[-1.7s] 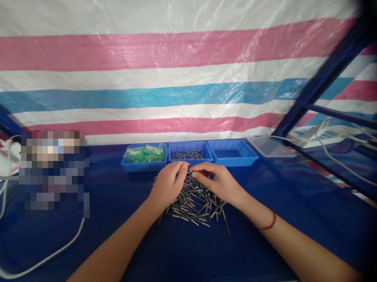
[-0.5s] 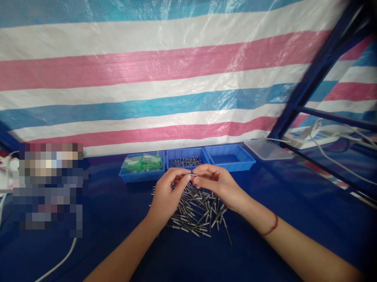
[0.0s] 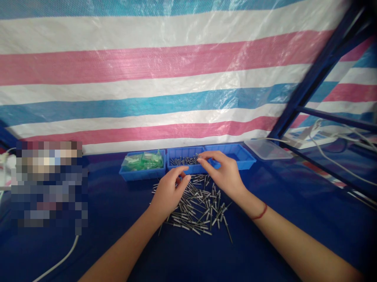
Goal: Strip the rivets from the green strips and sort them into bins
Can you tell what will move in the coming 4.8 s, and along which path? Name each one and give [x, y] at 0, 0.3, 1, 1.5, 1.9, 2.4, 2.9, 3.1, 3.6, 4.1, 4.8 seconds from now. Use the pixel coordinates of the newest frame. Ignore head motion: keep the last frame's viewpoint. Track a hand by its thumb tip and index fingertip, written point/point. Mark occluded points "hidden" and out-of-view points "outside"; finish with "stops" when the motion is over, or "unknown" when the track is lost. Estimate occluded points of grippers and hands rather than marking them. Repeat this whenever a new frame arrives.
pile of metal rivets: [196, 207] [196, 207] [196, 207] [196, 207] [196, 207] [196, 207] [196, 207] [196, 207] [196, 207] [192, 200] [183, 202]
metal rivet: hidden hidden hidden [196, 177] [192, 174] [193, 174] [198, 159] hidden hidden hidden hidden
left hand: [189, 178]/[190, 172] [197, 188]/[199, 187] [195, 187]/[195, 187] [192, 181]/[194, 183] [190, 178]/[189, 171] [187, 175]/[185, 167] [189, 178]/[188, 165] [185, 175]/[188, 166] [163, 208]/[164, 184] [169, 235]/[166, 187] [173, 230]/[168, 183]
right hand: [199, 162]/[198, 159] [202, 162]/[199, 159] [202, 169]/[197, 169] [200, 176]/[198, 182] [192, 180]/[193, 189] [194, 179]/[195, 178] [200, 161]/[200, 163] [198, 161]/[198, 155] [216, 211]/[209, 183] [219, 241]/[214, 187] [203, 238]/[198, 194]

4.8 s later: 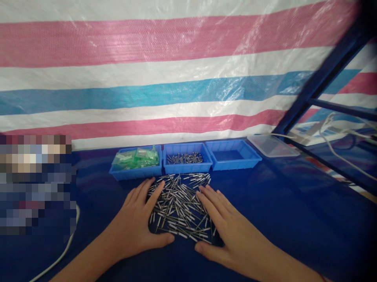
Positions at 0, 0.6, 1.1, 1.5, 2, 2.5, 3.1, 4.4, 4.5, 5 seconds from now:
metal rivet: hidden hidden hidden hidden hidden [181, 168] [177, 189] hidden hidden hidden
left hand: [169, 236]/[164, 184] [181, 231]/[169, 183] [185, 232]/[176, 185] [187, 233]/[177, 185] [180, 211]/[180, 188] [177, 180]/[177, 169] [175, 188]/[178, 187] [169, 189]/[174, 190] [169, 190]/[174, 190] [170, 195]/[174, 193]
right hand: [202, 244]/[197, 195] [182, 210]/[184, 181] [181, 207]/[184, 180] [182, 209]/[181, 183] [190, 193]/[183, 192] [189, 170]/[190, 171] [181, 194]/[178, 198] [211, 163]/[212, 156] [209, 165]/[211, 156] [210, 161]/[212, 153]

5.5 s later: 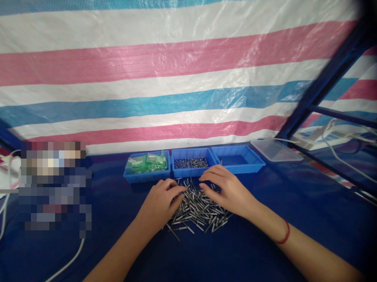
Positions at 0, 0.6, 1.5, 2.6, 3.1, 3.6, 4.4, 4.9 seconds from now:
metal rivet: hidden [188, 184] [194, 188] [232, 154] hidden hidden hidden hidden
metal rivet: hidden hidden hidden hidden hidden [188, 195] [191, 193] [194, 189]
left hand: [183, 196]/[187, 192] [179, 184]/[181, 187] [191, 194]/[195, 194] [177, 195]/[185, 192] [181, 211]/[177, 213] [184, 194]/[185, 198] [187, 194]/[189, 194] [186, 193]/[188, 193]
right hand: [204, 186]/[199, 184] [195, 189]/[195, 188] [197, 191]/[197, 192] [231, 155]/[231, 155] [210, 175]/[207, 176] [193, 201]/[189, 203] [195, 199]/[191, 202] [199, 192]/[195, 193]

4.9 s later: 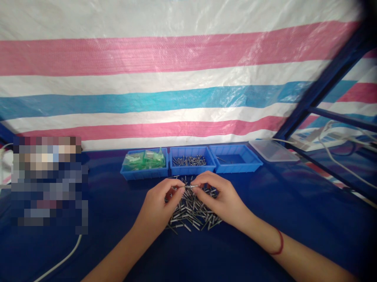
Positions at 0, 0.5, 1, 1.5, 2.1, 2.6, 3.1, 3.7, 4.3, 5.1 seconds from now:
metal rivet: [191, 186] [229, 148] hidden hidden hidden hidden hidden hidden hidden hidden
left hand: [183, 190]/[185, 191] [172, 189]/[174, 192] [173, 195]/[175, 188] [176, 185]/[174, 187] [175, 197]/[177, 199] [176, 202]/[178, 200] [176, 197]/[178, 197] [173, 195]/[174, 195] [180, 203]/[181, 201] [176, 197]/[176, 199]
right hand: [196, 190]/[193, 190] [232, 152]/[230, 150] [217, 164]/[214, 158] [196, 189]/[193, 185] [200, 184]/[198, 184] [199, 186]/[194, 183] [199, 185]/[195, 183] [197, 187]/[194, 186] [195, 192]/[192, 191] [195, 193]/[190, 192]

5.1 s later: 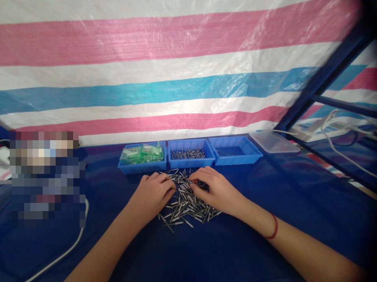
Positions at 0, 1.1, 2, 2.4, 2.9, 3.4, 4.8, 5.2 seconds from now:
metal rivet: hidden hidden hidden hidden hidden hidden [186, 181] [197, 170]
left hand: [174, 190]/[174, 192] [185, 185]/[186, 185] [153, 178]/[158, 179] [163, 188]/[162, 189] [167, 183]/[167, 186] [165, 188]/[166, 186] [181, 183]/[182, 170] [181, 184]/[181, 169]
right hand: [193, 186]/[188, 185] [190, 184]/[189, 182] [202, 173]/[198, 174] [196, 183]/[192, 185] [197, 178]/[193, 180] [193, 185]/[189, 189] [190, 187]/[188, 187] [203, 171]/[203, 176]

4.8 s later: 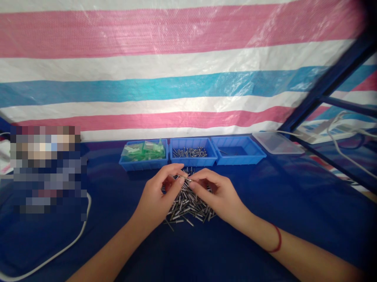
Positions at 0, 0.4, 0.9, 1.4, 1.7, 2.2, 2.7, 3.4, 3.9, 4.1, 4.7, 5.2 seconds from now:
metal rivet: [187, 179] [199, 169] [230, 141] hidden hidden hidden hidden hidden hidden hidden hidden hidden
metal rivet: hidden hidden hidden hidden [181, 178] [186, 179] [187, 176] [224, 139] hidden hidden hidden hidden
left hand: [182, 181]/[184, 168] [183, 182]/[183, 167] [173, 182]/[176, 180] [171, 178]/[171, 181] [175, 177]/[176, 180] [183, 186]/[186, 183] [180, 183]/[182, 178] [179, 183]/[185, 180] [183, 190]/[187, 189] [181, 186]/[185, 189] [184, 185]/[186, 185] [187, 187]/[189, 189]
right hand: [192, 185]/[190, 185] [205, 170]/[205, 175] [231, 144]/[229, 144] [201, 174]/[199, 171] [187, 181]/[186, 180] [186, 179]/[186, 177] [192, 179]/[189, 180] [227, 145]/[226, 146] [210, 160]/[206, 161] [202, 170]/[198, 172] [191, 181]/[194, 186] [193, 182]/[194, 188]

